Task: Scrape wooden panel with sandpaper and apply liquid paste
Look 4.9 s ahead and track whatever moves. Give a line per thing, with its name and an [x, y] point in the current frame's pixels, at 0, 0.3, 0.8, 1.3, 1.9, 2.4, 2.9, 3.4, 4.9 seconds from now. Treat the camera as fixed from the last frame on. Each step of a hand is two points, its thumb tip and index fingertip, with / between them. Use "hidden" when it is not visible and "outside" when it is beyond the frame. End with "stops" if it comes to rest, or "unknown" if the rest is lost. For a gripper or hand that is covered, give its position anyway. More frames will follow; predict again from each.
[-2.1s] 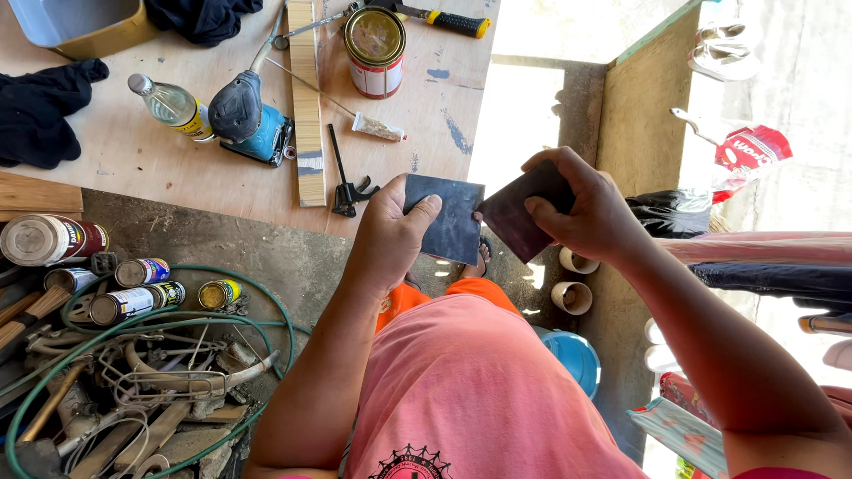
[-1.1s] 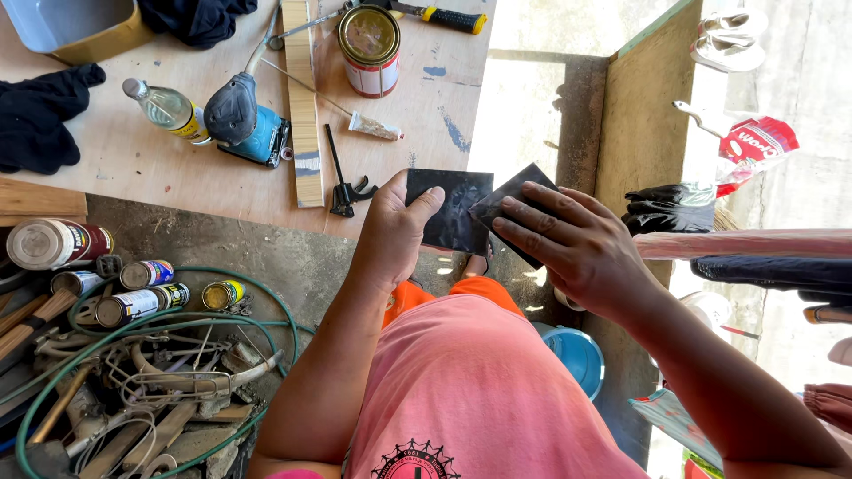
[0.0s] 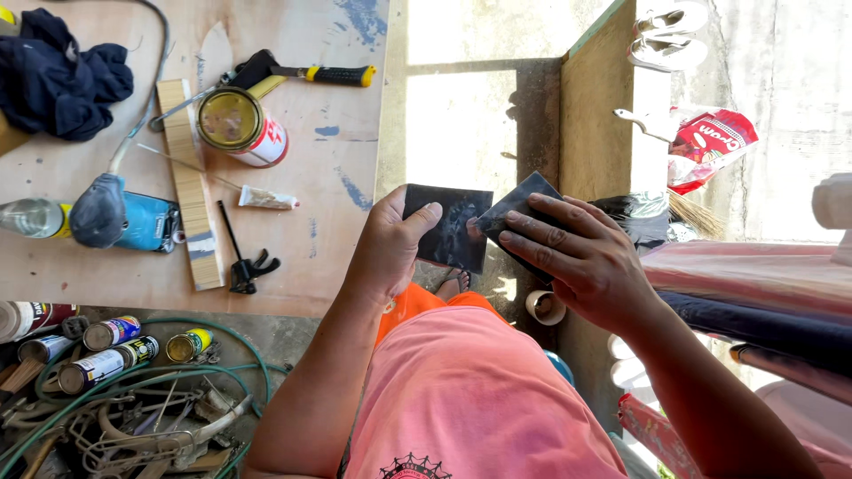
dark rectangular metal putty scraper: [446, 228] [508, 172] [533, 18] outside outside outside outside outside outside
dark rectangular metal putty scraper: [527, 221] [587, 159] outside outside outside outside outside outside outside
left hand: [444, 201]/[450, 189] [500, 149]/[502, 144] outside outside outside outside outside outside outside
right hand: [557, 251]/[500, 239] [615, 187]/[563, 174] outside outside outside outside outside outside outside

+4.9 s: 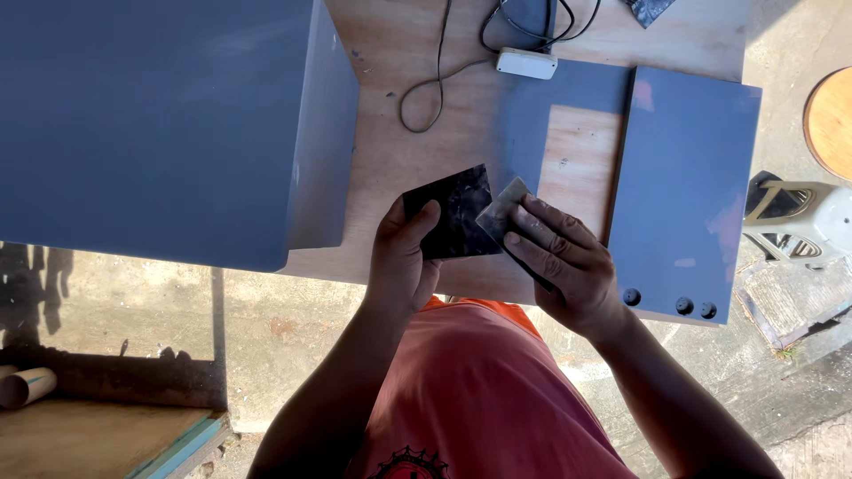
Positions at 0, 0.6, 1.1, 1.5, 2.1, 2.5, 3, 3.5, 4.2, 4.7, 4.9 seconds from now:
dark rectangular metal putty scraper: [450, 216] [463, 234] [481, 228] [479, 225] [468, 218] [469, 218] [470, 222] [458, 220] [455, 224] stops
dark rectangular metal putty scraper: [515, 224] [530, 209] [584, 210] [574, 244] [583, 220] [576, 201] [562, 213] [528, 231] [535, 229] [526, 225] [520, 223]
left hand: [439, 200]/[436, 197] [450, 216]/[445, 210] [470, 208]/[466, 198] [465, 213]/[470, 200] [449, 214]/[455, 199] [450, 209]/[455, 197] [457, 216]/[465, 214] [443, 207]/[448, 204] [444, 209]/[443, 201] [440, 209]/[438, 200] [438, 205]/[437, 197]
right hand: [532, 248]/[501, 242] [539, 219]/[505, 207] [598, 201]/[606, 174] [576, 232]/[571, 192] [602, 213]/[602, 170] [610, 198]/[598, 155] [589, 209]/[569, 160] [552, 246]/[522, 244] [538, 262]/[508, 254] [544, 247]/[503, 248] [536, 242]/[500, 248]

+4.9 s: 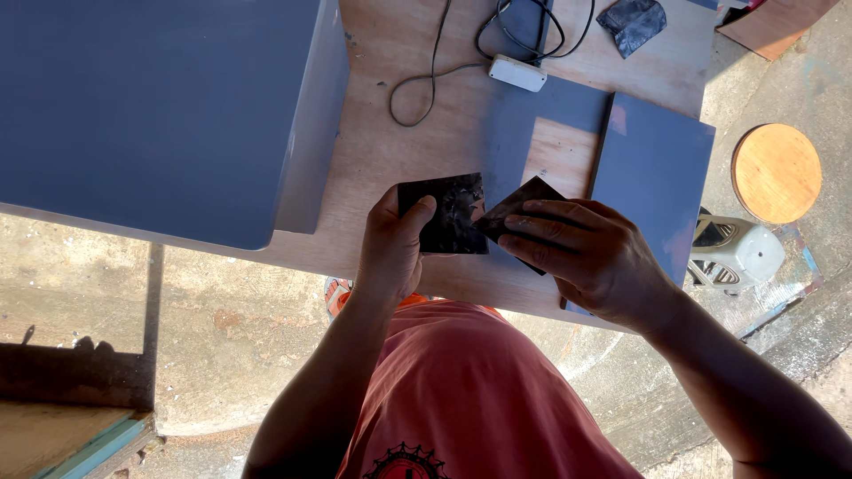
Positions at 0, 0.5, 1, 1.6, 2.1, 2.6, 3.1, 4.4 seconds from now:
dark rectangular metal putty scraper: [443, 214] [434, 199] [362, 186] [309, 164] [266, 139] [254, 150] [246, 145] [224, 149]
dark rectangular metal putty scraper: [526, 221] [544, 239] [503, 217] [495, 200] [397, 75] [369, 62] [357, 54] [358, 79]
left hand: [433, 198]/[432, 190] [424, 184]/[425, 176] [347, 163]/[349, 145] [289, 136]/[299, 101] [241, 118]/[243, 87] [228, 132]/[229, 113] [220, 125]/[223, 102] [197, 131]/[200, 110]
right hand: [539, 241]/[503, 244] [563, 240]/[539, 233] [521, 211]/[514, 197] [517, 211]/[511, 175] [400, 67]/[387, 57] [372, 59]/[362, 38] [357, 65]/[350, 30] [356, 95]/[353, 59]

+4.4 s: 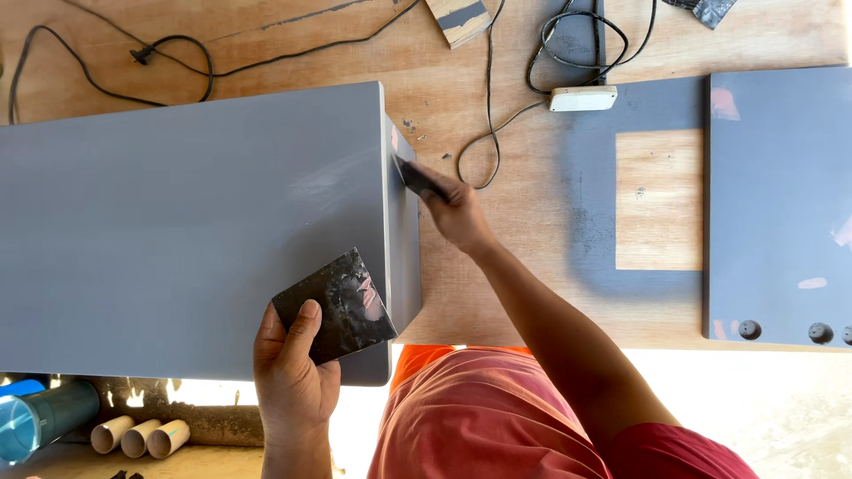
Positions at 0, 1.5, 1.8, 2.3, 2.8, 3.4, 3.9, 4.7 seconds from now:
dark rectangular metal putty scraper: [334, 306] [347, 297] [353, 288] [378, 294] [456, 341] [479, 347] [530, 338] [601, 349]
dark rectangular metal putty scraper: [421, 180] [436, 171] [486, 182] [491, 234] [523, 248] [540, 332] [590, 348] [690, 338]
left hand: [313, 303]/[310, 280] [327, 294]/[325, 270] [334, 284]/[328, 253] [360, 289]/[354, 262] [440, 332]/[440, 316] [463, 337]/[465, 327] [515, 330]/[512, 323] [579, 336]/[577, 328]
right hand: [423, 192]/[412, 165] [433, 180]/[413, 159] [488, 186]/[476, 173] [495, 240]/[477, 219] [528, 253]/[513, 228] [547, 352]/[533, 331] [621, 366]/[577, 375] [696, 330]/[677, 293]

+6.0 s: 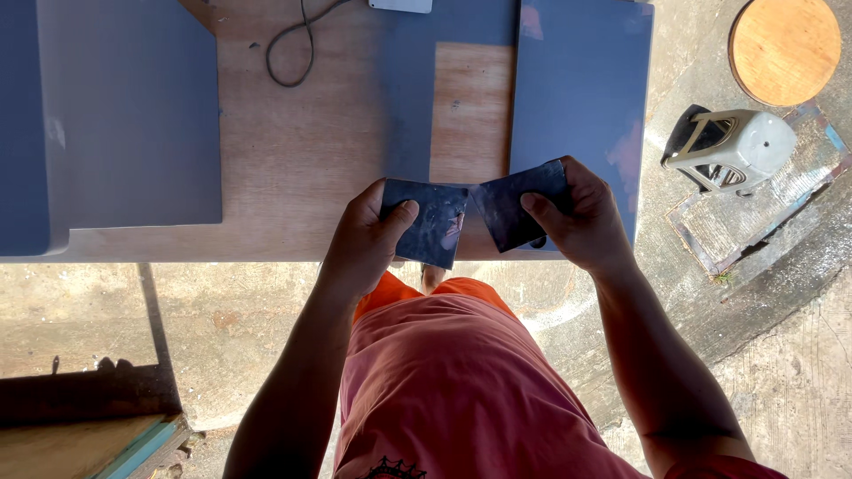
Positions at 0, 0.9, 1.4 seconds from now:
dark rectangular metal putty scraper: [423, 222] [432, 246] [449, 228]
dark rectangular metal putty scraper: [524, 206] [488, 271] [549, 270]
left hand: [414, 203]/[423, 192] [424, 231]/[426, 238] [444, 208]/[446, 199]
right hand: [528, 196]/[535, 193] [492, 267]/[499, 264] [547, 268]/[557, 270]

